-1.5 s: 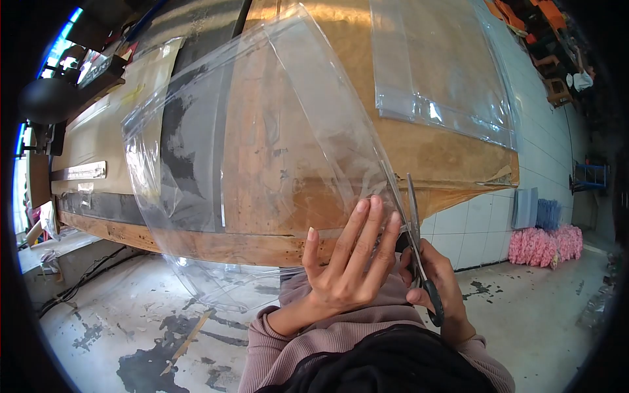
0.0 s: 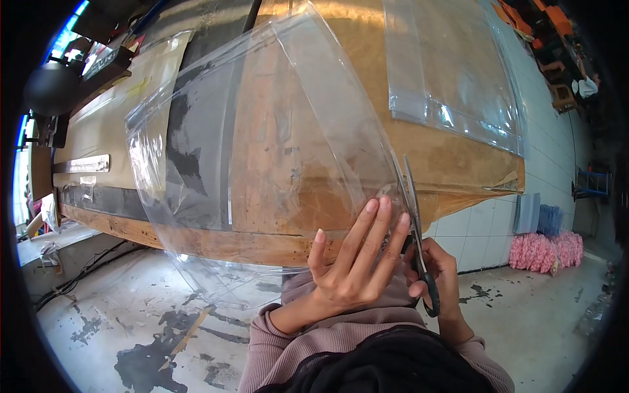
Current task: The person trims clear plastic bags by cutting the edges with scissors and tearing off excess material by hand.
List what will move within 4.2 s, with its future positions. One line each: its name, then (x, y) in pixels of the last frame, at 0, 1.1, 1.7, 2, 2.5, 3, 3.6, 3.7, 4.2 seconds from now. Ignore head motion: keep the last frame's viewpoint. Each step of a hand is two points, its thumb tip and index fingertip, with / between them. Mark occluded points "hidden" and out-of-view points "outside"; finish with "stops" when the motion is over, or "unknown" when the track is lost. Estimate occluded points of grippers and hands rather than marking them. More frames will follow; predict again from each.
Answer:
black-handled scissors: (418, 241) (419, 233) (422, 237) (422, 236) (420, 234) (479, 116) (467, 103) stops
clear plastic bag: (265, 157) (266, 158) (271, 160) (270, 161) (269, 161) (262, 165) (255, 163) stops
left hand: (376, 248)/(400, 216) (392, 248)/(403, 220) (388, 254)/(405, 227) (392, 252)/(404, 226) (393, 255)/(405, 229) (362, 273)/(383, 244) (371, 269)/(380, 243) (373, 271)/(380, 243) (368, 267)/(382, 243)
right hand: (404, 295)/(407, 255) (404, 284)/(406, 237) (407, 285)/(406, 234) (403, 287)/(406, 236) (400, 287)/(407, 236) (495, 153)/(511, 120) (412, 233)/(408, 228) (409, 233)/(410, 229) (402, 235)/(406, 231)

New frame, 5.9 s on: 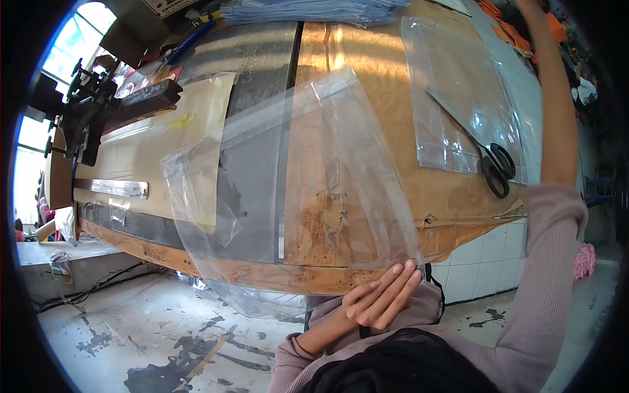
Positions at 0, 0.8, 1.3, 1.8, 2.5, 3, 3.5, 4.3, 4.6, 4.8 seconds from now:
clear plastic bag: (290, 196) (313, 220) (305, 205) (327, 206) (387, 221) (380, 221) (378, 224) (393, 212) (403, 233) (305, 236)
left hand: (403, 289)/(414, 272) (412, 284)/(420, 259) (380, 293)/(388, 289) (421, 306)/(426, 271) (307, 314)/(304, 296) (354, 313)/(335, 294) (346, 308)/(319, 286) (266, 200)/(228, 159) (259, 176)/(248, 142) (148, 274)/(135, 256)

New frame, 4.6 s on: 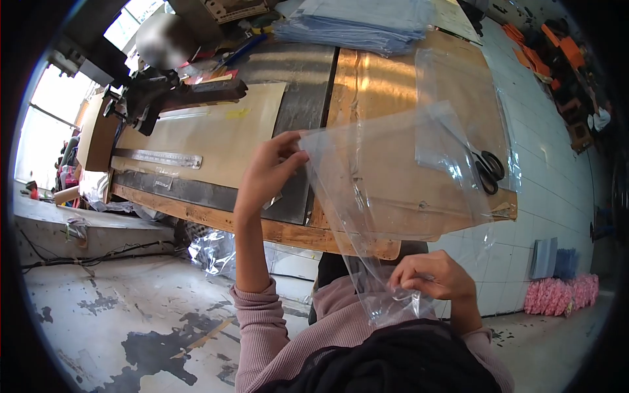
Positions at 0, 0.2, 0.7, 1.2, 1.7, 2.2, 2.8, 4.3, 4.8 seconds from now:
black-handled scissors: (473, 153) (473, 153) (473, 153) (473, 153) (473, 153) (473, 153) (470, 150) (436, 238) (435, 236)
clear plastic bag: (398, 201) (338, 174) (320, 197) (339, 184) (329, 178) stops
left hand: (303, 157)/(296, 134) (219, 201)/(209, 190) (390, 272)/(399, 287) (426, 254)/(431, 284) (404, 244)/(413, 218) (406, 244)/(411, 231) (406, 242)/(413, 230) (403, 245)/(423, 217) (400, 248)/(421, 215)
right hand: (405, 287)/(408, 284) (450, 280)/(455, 275) (395, 117)/(388, 99) (419, 229)/(415, 222) (419, 211)/(420, 208) (420, 232)/(424, 225) (488, 171)/(487, 148) (436, 275)/(428, 258) (436, 270)/(426, 256)

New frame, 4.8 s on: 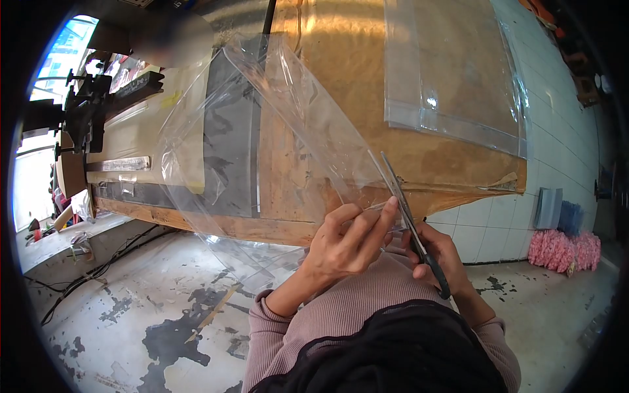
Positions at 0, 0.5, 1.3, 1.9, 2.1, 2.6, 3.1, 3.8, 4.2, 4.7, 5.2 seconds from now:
black-handled scissors: (413, 228) (410, 225) (409, 222) (412, 221) (410, 219) (464, 165) (469, 118) stops
clear plastic bag: (267, 159) (268, 159) (271, 159) (273, 160) (272, 161) (275, 160) (270, 157) (271, 155) (298, 150) (298, 150) (309, 154)
left hand: (371, 235)/(392, 202) (374, 231)/(390, 201) (383, 234)/(390, 204) (384, 236)/(393, 208) (383, 236)/(392, 207) (366, 251)/(378, 228) (361, 256)/(368, 247) (364, 254)/(373, 240) (360, 273)/(373, 266) (365, 274)/(378, 265) (373, 271)/(389, 260)
right hand: (408, 278)/(404, 245) (406, 277)/(406, 241) (409, 272)/(402, 241) (405, 272)/(405, 237) (401, 272)/(404, 236) (456, 210)/(477, 172) (398, 231)/(394, 221) (395, 215)/(395, 215) (504, 59)/(509, 58) (446, 196)/(438, 181) (414, 163)/(407, 147)

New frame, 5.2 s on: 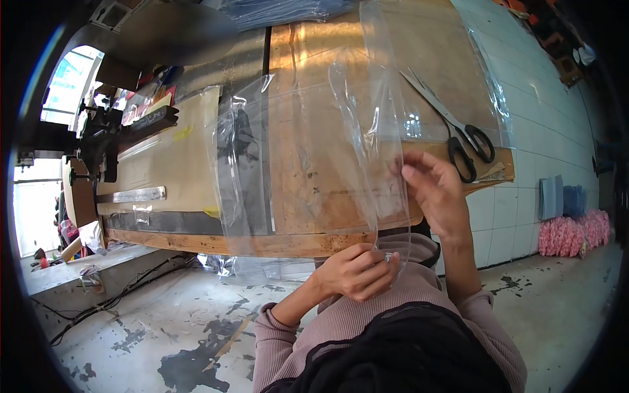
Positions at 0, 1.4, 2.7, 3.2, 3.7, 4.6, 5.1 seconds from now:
black-handled scissors: (449, 122) (449, 122) (449, 122) (449, 122) (449, 122) (451, 124) (476, 192)
clear plastic bag: (314, 172) (320, 204) (252, 193) (279, 178) (284, 177) (286, 172) (287, 180)
left hand: (383, 271)/(396, 258) (368, 150)/(366, 119) (358, 253)/(354, 241) (366, 224)/(364, 211) (379, 218)/(381, 197) (372, 219)/(380, 198) (367, 228)/(374, 200)
right hand: (404, 167)/(396, 155) (403, 187)/(408, 181) (353, 146)/(343, 136) (387, 189)/(392, 180) (397, 185)/(391, 194) (459, 157)/(461, 126) (456, 242)/(455, 189)

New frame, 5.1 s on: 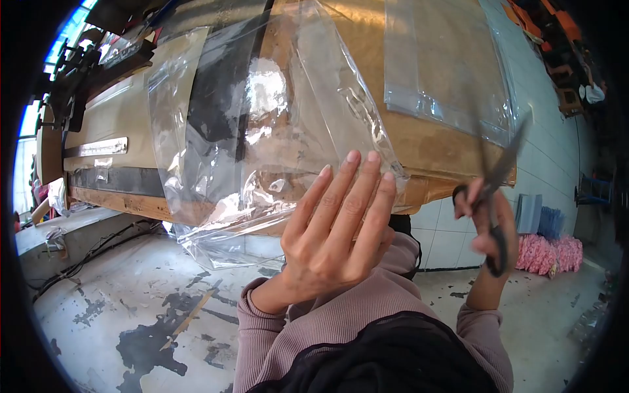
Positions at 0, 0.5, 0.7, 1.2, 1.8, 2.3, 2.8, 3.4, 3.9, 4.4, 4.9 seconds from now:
black-handled scissors: (488, 189) (432, 204) (443, 215) (445, 226) (438, 223) (437, 222) (433, 222) (431, 223) (423, 231) (418, 223) (417, 215)
left hand: (366, 209)/(380, 174) (369, 212)/(382, 178) (375, 210)/(387, 173) (365, 219)/(397, 173) (363, 223)/(397, 169) (364, 223)/(395, 168) (365, 217)/(398, 163) (365, 216)/(398, 163) (366, 218)/(393, 167) (367, 222)/(392, 180) (360, 221)/(392, 182)
right hand: (467, 242)/(468, 180) (422, 252)/(449, 210) (428, 267)/(451, 227) (443, 281)/(452, 245) (438, 277)/(446, 239) (438, 277)/(445, 239) (434, 278)/(436, 241) (428, 276)/(437, 242) (430, 287)/(422, 251) (420, 280)/(416, 245) (415, 278)/(416, 240)

